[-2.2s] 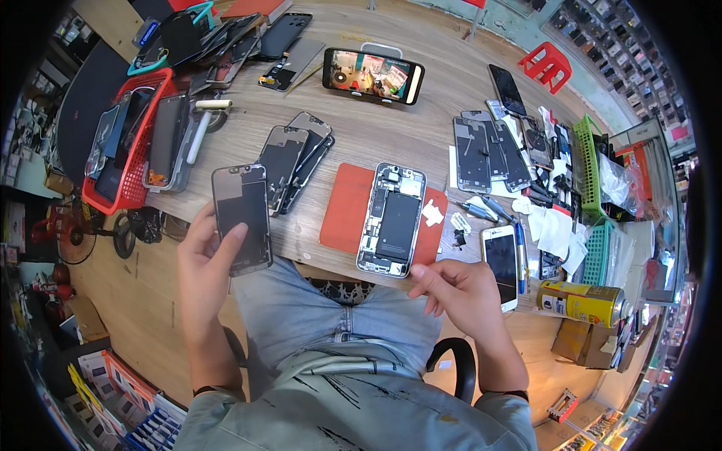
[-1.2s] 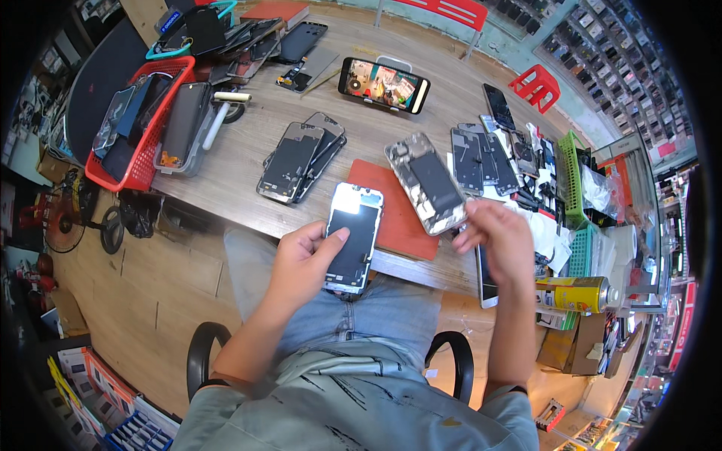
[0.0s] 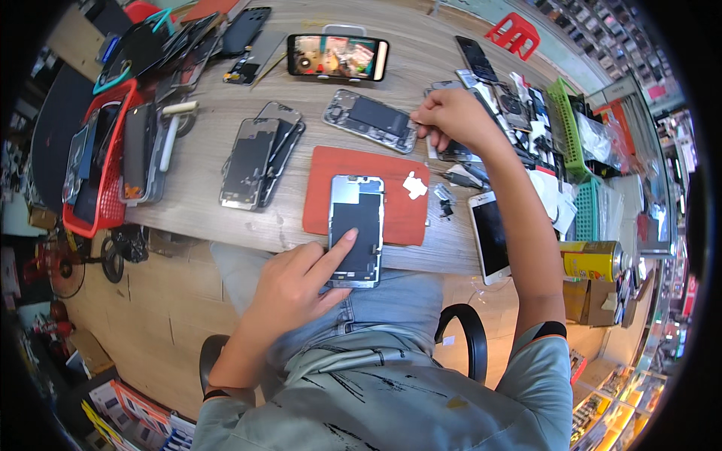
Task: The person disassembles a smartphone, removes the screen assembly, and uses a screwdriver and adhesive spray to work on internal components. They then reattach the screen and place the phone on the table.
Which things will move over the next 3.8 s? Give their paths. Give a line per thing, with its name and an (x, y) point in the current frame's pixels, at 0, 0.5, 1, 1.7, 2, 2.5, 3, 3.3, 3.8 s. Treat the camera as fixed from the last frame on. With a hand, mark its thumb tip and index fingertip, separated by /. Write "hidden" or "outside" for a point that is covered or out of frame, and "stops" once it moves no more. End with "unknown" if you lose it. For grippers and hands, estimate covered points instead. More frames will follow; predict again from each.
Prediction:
gray precision screwdriver: (475, 173) (475, 173) (488, 165) (388, 175) (383, 173) (376, 168) (361, 168) stops
left hand: (338, 291)/(355, 234) (334, 246)/(365, 216) (339, 242)/(367, 216) (330, 250)/(362, 209) stops
right hand: (413, 114)/(420, 122) (489, 167)/(491, 159) (493, 174)/(498, 160) (412, 183)/(402, 169) (408, 182)/(399, 168) (393, 173)/(400, 170) (384, 178)/(375, 155) stops

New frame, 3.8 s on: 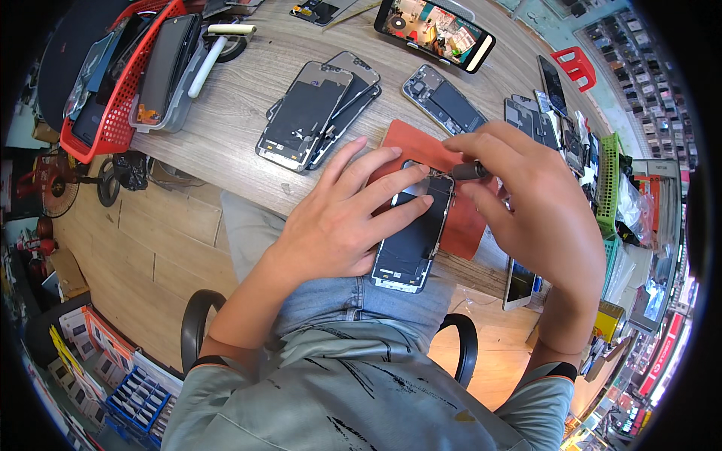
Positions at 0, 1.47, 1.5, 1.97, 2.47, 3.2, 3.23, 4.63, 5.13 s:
gray precision screwdriver: (469, 170) hidden hidden (479, 196) (472, 191) (469, 190) (469, 190) (459, 176) (450, 177)
right hand: (467, 177)/(465, 153) (476, 200)/(447, 158) (476, 201)/(447, 157) (476, 209)/(477, 179) (468, 204)/(471, 186) (466, 197)/(469, 188) (464, 197)/(468, 188) (454, 189)/(452, 168) (441, 186)/(440, 162)

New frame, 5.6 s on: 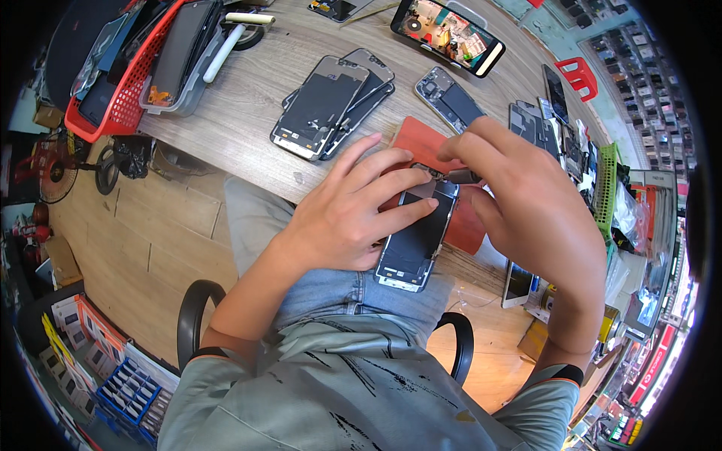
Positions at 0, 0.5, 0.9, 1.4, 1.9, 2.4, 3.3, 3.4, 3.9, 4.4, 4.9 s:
gray precision screwdriver: (463, 177) (471, 179) (481, 181) (493, 193) (485, 190) (475, 187) (459, 179) (457, 178) (446, 171) (451, 173) (456, 176)
right hand: (467, 183)/(466, 163) (470, 193)/(468, 163) (488, 193)/(480, 167) (486, 200)/(478, 171) (487, 210)/(460, 170) (476, 200)/(478, 180) (460, 187)/(463, 178) (452, 181)/(457, 176) (442, 183)/(444, 155) (461, 186)/(459, 168) (459, 191)/(457, 162)

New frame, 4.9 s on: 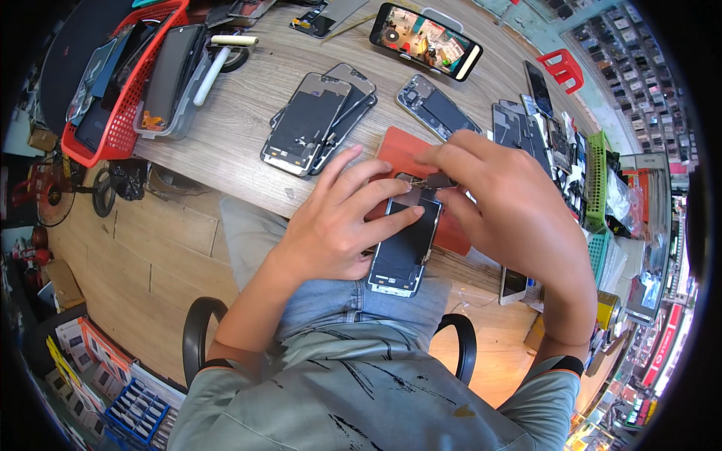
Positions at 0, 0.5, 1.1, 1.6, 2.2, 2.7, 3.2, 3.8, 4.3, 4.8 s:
phone screen assembly: (405, 236) (404, 235) (403, 238) (402, 240) (399, 239) (402, 240) (400, 239) (373, 236) (347, 230) (333, 243)
gray precision screwdriver: (439, 180) (463, 187) (477, 200) (454, 193) (438, 199) (463, 180) (462, 203) (489, 236) hidden hidden
small silver metal bracket: hidden hidden hidden hidden (411, 187) (423, 181) (436, 175) stops
right hand: (443, 194)/(439, 167) (465, 201)/(461, 177) (472, 208)/(468, 182) (439, 199)/(437, 181) (429, 209)/(428, 194) (446, 188)/(453, 175) (443, 199)/(442, 182) (483, 235)/(491, 216) (460, 233)/(476, 218) (460, 250)/(491, 231)

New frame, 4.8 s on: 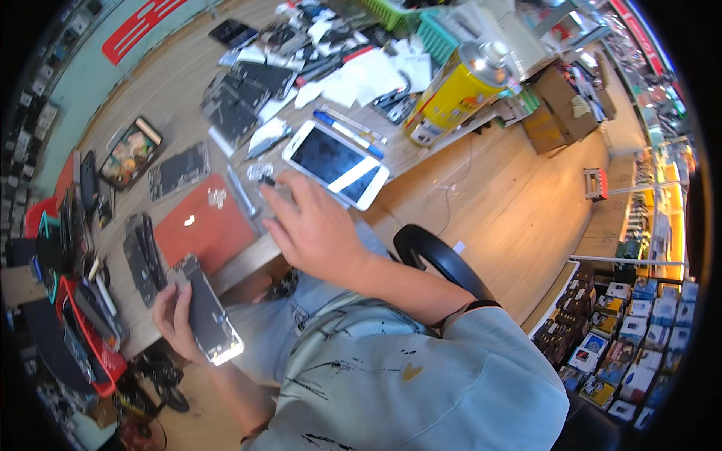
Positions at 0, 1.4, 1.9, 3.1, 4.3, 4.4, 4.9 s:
phone screen assembly: (205, 310) (277, 321) (257, 316) (282, 293) (294, 340) stops
yellow spray can: (457, 92) (457, 92) (457, 92) (448, 104) (315, 268) (317, 268) (304, 276)
left hand: (201, 296)/(186, 283) (261, 326)/(241, 320) (244, 307)/(249, 291) (268, 280)/(277, 265) (294, 314)/(308, 317) (293, 313)/(307, 318) (291, 305)/(295, 321)
right hand: (274, 222)/(272, 185) (283, 307)/(255, 264) (261, 306)/(231, 274) (455, 74)/(528, 54) (383, 271)/(317, 272) (382, 272)/(320, 269) (371, 265)/(302, 280)

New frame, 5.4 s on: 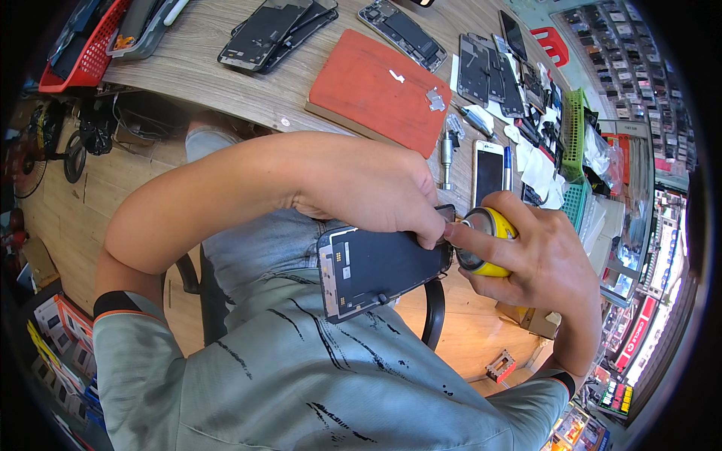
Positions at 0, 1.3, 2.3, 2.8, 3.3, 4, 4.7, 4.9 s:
phone screen assembly: (386, 265) (375, 186) (360, 170) (374, 170) stops
yellow spray can: (486, 241) (582, 265) (569, 244) stops
left hand: (440, 245)/(409, 257) (396, 169)/(398, 170) (362, 148)/(373, 150) (374, 148)/(382, 157) (384, 148)/(366, 174) (387, 153)/(356, 178) (381, 148)/(357, 173) (381, 146)/(357, 171)
right hand: (477, 275)/(446, 234) (597, 264)/(624, 268) (594, 292)/(604, 299) (419, 128)/(420, 107) (395, 122)/(390, 105) (395, 131)/(388, 111) stops

